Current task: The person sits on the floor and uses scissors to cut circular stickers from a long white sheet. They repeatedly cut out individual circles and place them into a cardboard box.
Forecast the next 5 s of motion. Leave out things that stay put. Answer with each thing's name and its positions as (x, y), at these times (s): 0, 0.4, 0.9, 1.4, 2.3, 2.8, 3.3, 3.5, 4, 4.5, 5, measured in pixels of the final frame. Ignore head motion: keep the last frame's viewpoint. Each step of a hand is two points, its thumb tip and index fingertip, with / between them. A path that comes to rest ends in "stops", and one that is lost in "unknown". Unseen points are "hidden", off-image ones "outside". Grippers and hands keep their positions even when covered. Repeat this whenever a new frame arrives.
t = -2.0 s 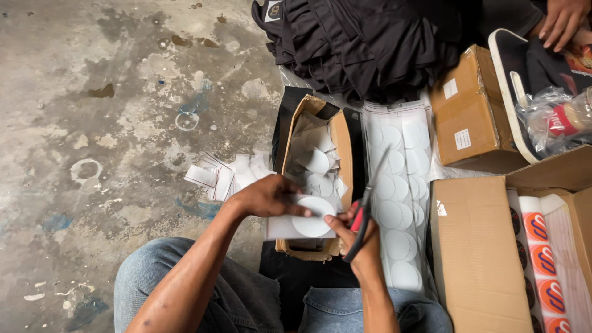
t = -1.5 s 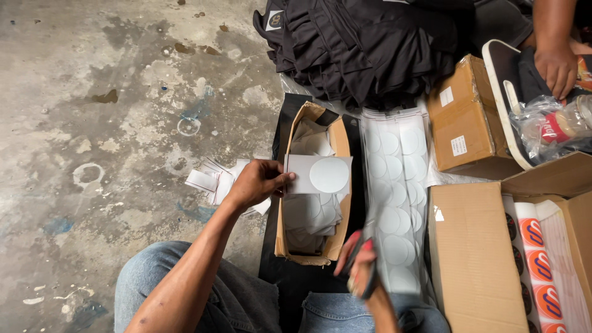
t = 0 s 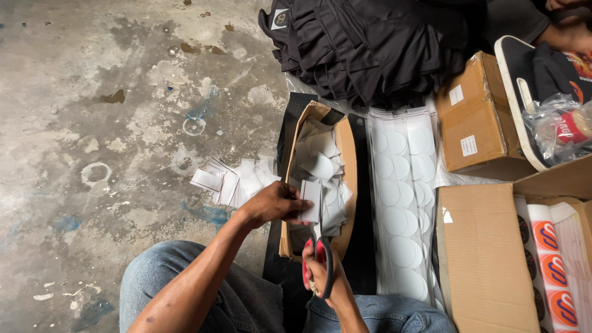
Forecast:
red and black scissors: (319, 250) (389, 250) (354, 263) (349, 261) stops
short white sticker strip piece: (308, 202) (229, 188) hidden hidden hidden hidden hidden hidden hidden hidden hidden
long white strip of round stickers: (396, 205) (396, 205) (396, 205) (390, 199) (477, 297) (371, 194) (359, 204) (364, 198) (320, 197) (302, 189) (287, 191)
left hand: (312, 206)/(299, 209) (239, 194)/(227, 193) (256, 181)/(220, 154) (263, 181)/(230, 152) (463, 314)/(443, 286) (304, 203)/(292, 191) (258, 237)/(241, 229) (218, 243)/(206, 237) (157, 224)/(142, 231) (97, 217)/(105, 218) (93, 199)/(89, 217)
right hand: (302, 247)/(305, 265) (376, 249)/(382, 267) (339, 253)/(358, 243) (405, 245)/(419, 246) outside/(527, 271) (481, 189)/(488, 167) (478, 170)/(483, 168) (527, 151)/(530, 135) (472, 160)/(471, 146) (478, 160)/(479, 151) (450, 170)/(448, 161)

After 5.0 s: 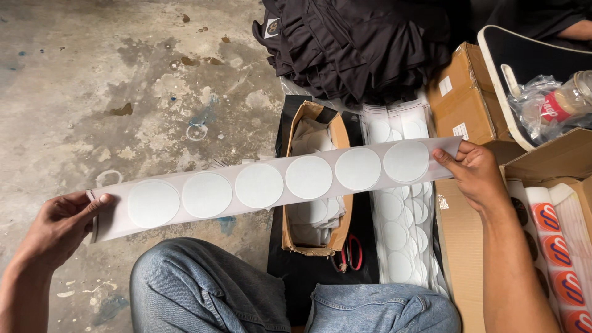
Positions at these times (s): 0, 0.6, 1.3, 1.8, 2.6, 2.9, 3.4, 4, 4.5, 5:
red and black scissors: (351, 251) (351, 251) (351, 251) (351, 251) (351, 251) (351, 251) (351, 251) (351, 251) (351, 251) (335, 253)
long white strip of round stickers: (282, 182) (279, 185) (277, 186) (275, 186) (278, 185) (279, 185) (256, 202) (270, 210) (250, 195) (249, 190)
left hand: (107, 198)/(105, 215) (104, 202)/(108, 213) (105, 202)/(114, 202) (102, 202)/(112, 202) (101, 190)/(107, 203) (102, 190)/(102, 209) (124, 179)/(92, 164) (296, 196)/(291, 198) (272, 185)/(256, 190) (268, 180)/(259, 183)
right hand: (435, 153)/(433, 146) (428, 160)/(428, 152) (429, 162)/(427, 153) (428, 163)/(427, 153) (427, 165)/(433, 164) (428, 166)/(433, 163) (360, 177)/(359, 171) (381, 177)/(374, 178) (347, 262)/(356, 261) (337, 291)/(326, 275)

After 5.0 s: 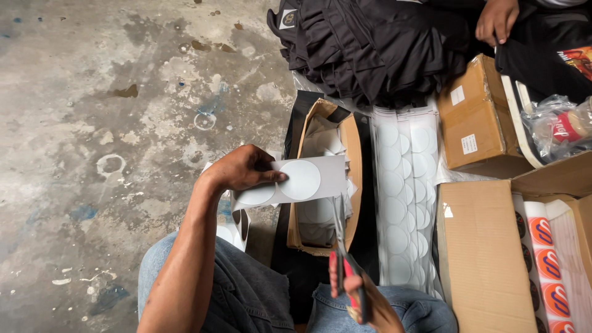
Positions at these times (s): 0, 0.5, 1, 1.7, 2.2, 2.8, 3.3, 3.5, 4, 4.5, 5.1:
red and black scissors: (343, 255) (332, 240) (329, 232) (285, 214) (359, 236) (409, 195) (334, 250) (330, 241) (331, 240) (331, 242) (330, 236)
long white strip of round stickers: (264, 188) (264, 188) (262, 194) (218, 189) (274, 196) (290, 198) (290, 191) (287, 191) (289, 192) (288, 194) (290, 198)
left hand: (285, 179)/(274, 181) (285, 178)/(271, 182) (284, 186)/(275, 190) (223, 179)/(223, 179) (287, 186)/(287, 182) (308, 188)/(299, 191) (313, 181)/(301, 182) (311, 181)/(301, 181) (312, 181)/(299, 180) (311, 181)/(291, 181) (314, 188)/(294, 189)
right hand: (344, 293)/(332, 276) (322, 261)/(326, 274) (312, 245)/(320, 256) (262, 215)/(283, 232) (336, 234)/(328, 242) (371, 198)/(384, 201) (329, 271)/(324, 272) (323, 268)/(321, 264) (323, 266)/(322, 262) (320, 252)/(321, 266) (316, 252)/(325, 267)

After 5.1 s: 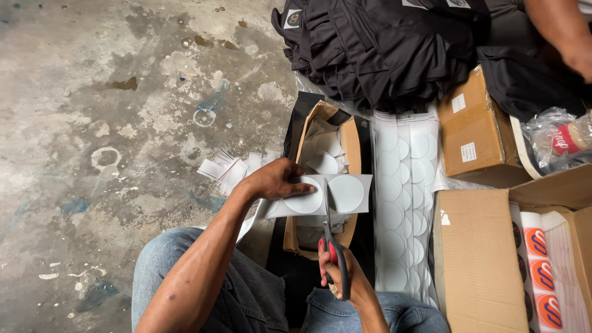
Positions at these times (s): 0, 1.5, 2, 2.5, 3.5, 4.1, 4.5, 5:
red and black scissors: (329, 239) (413, 207) (412, 208) (410, 208) (334, 255) (335, 258) (332, 244) (367, 209)
long white strip of round stickers: (290, 199) (304, 208) (305, 212) (304, 210) (304, 198) (302, 197) (283, 206) (277, 215)
left hand: (315, 190)/(294, 190) (317, 205)/(307, 206) (314, 205)/(307, 209) (315, 201)/(306, 204) (315, 189)/(292, 190) (314, 189)/(291, 190) (315, 198)/(296, 200) (318, 206)/(298, 208)
right hand: (314, 254)/(322, 270) (371, 215)/(393, 218) (370, 218)/(392, 219) (368, 219)/(389, 219) (329, 280)/(320, 272) (319, 266)/(326, 286) (322, 257)/(321, 268) (326, 221)/(343, 222)

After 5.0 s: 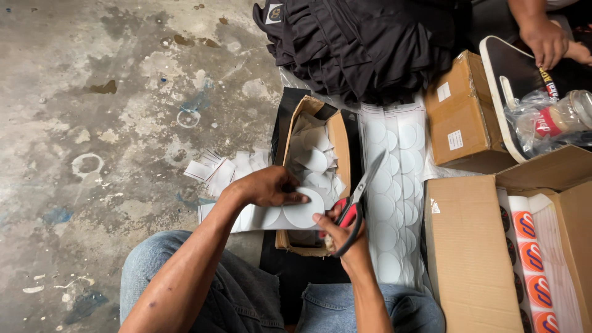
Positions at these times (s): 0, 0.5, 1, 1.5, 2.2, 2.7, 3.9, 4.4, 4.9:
red and black scissors: (356, 202) (406, 195) (402, 195) (352, 273) (324, 247) (326, 249) (325, 238) (379, 195) (383, 234)
long white strip of round stickers: (266, 213) (298, 204) (298, 201) (293, 183) (295, 192) (294, 190) (275, 200) (293, 205) (297, 191)
left hand: (307, 202)/(287, 205) (301, 205)/(294, 202) (299, 203)/(293, 197) (293, 183)/(283, 184) (296, 191)/(291, 190) (295, 191)/(288, 190) (294, 201)/(285, 199) (299, 207)/(293, 204) (295, 189)/(284, 190)
right hand: (316, 216)/(334, 216) (363, 207)/(385, 207) (360, 207)/(381, 207) (345, 296)/(336, 279) (318, 265)/(311, 264) (311, 256)/(323, 282) (311, 246)/(318, 265) (340, 204)/(360, 208) (398, 244)/(363, 243)

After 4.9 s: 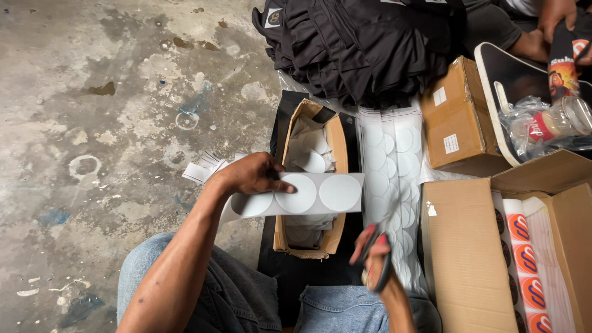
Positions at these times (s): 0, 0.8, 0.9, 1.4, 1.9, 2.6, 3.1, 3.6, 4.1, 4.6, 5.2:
red and black scissors: (379, 237) (322, 250) (322, 250) (322, 248) (320, 240) (364, 203) (395, 201) (393, 201) (319, 262) (320, 250) (320, 253)
long white strip of round stickers: (294, 194) (293, 195) (293, 195) (273, 198) (273, 200) (285, 215) (306, 210) (305, 206) (303, 196) (301, 195) (280, 197)
left hand: (293, 192)/(282, 193) (295, 192)/(282, 192) (294, 191)/(282, 192) (294, 196)/(283, 196) (294, 197)/(273, 193) (306, 215)/(298, 210) (299, 209)/(296, 205) (295, 205)/(293, 201) (296, 195)/(287, 195) stops
right hand: (394, 246)/(359, 246) (315, 276)/(310, 268) (317, 276)/(312, 270) (317, 279)/(318, 277) (317, 271)/(320, 271) (325, 212)/(345, 216) (351, 210)/(373, 212) (363, 210)/(374, 209) (335, 289)/(305, 282) (315, 278)/(306, 268) (317, 285)/(316, 284)

